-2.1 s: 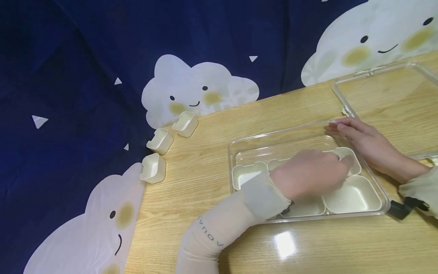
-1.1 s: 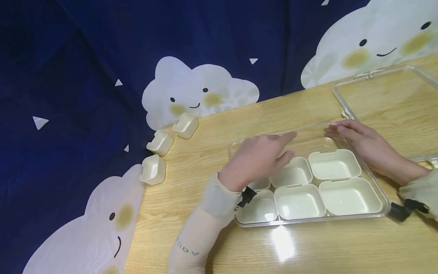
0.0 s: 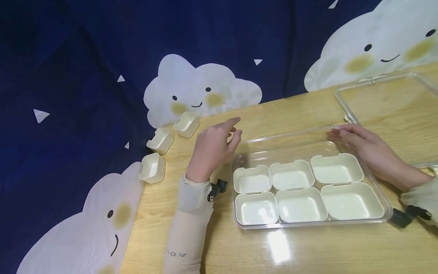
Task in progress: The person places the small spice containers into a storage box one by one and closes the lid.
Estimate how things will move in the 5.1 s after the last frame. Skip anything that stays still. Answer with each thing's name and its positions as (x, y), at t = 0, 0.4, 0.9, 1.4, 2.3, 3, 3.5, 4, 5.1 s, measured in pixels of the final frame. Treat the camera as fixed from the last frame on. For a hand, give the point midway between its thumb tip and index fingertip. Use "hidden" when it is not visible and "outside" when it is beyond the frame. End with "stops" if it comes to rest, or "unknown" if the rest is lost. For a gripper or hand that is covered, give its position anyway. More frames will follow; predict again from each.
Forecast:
small cream plastic spice container: (152, 167) (152, 167) (152, 167) (152, 167) hidden (161, 168) (161, 167) (163, 160) (176, 137)
left hand: (242, 125) (230, 125) (211, 127) (190, 129) (165, 150) (163, 159) (163, 163) (163, 154) (178, 135)

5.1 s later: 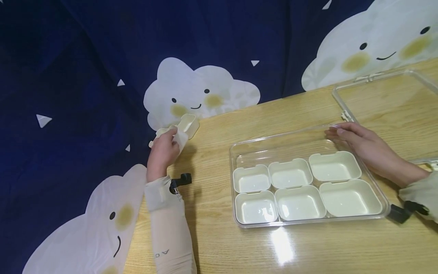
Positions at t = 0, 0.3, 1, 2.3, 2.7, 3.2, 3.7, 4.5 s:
small cream plastic spice container: (175, 139) (180, 134) (193, 125) (224, 121) (235, 124) (256, 120) (276, 120) (301, 127)
left hand: (178, 136) (183, 133) (197, 127) (234, 129) (243, 135) (262, 134) (284, 136) (308, 145)

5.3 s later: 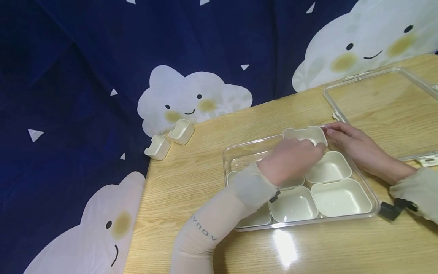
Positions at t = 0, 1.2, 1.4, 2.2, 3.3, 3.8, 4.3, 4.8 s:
small cream plastic spice container: (305, 138) (316, 141) stops
left hand: (309, 157) (332, 154) (334, 153) (329, 165) (320, 153) (284, 142) (262, 124) (234, 121)

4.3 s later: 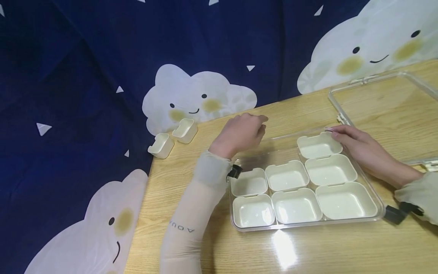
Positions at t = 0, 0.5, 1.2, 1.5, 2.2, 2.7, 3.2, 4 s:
small cream plastic spice container: (162, 145) (162, 145) (162, 145) (162, 145) (163, 143) (164, 142) (165, 143) (163, 135)
left hand: (267, 125) (239, 121) (200, 126) (186, 131) (168, 148) (167, 148) (166, 148) (168, 138)

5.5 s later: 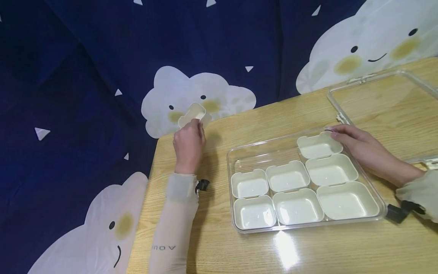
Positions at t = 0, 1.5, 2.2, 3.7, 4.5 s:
small cream plastic spice container: (194, 117) (236, 109) (249, 107) (270, 133) (280, 145)
left hand: (201, 124) (241, 119) (254, 118) (272, 144) (276, 157)

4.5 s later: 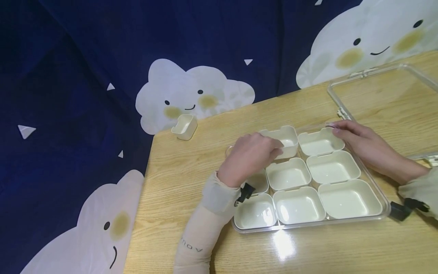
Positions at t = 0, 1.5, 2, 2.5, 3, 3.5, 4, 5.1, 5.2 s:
left hand: (277, 154) (289, 161) (289, 163) (291, 163) (287, 158) (273, 143) (255, 131) (212, 117) (209, 117)

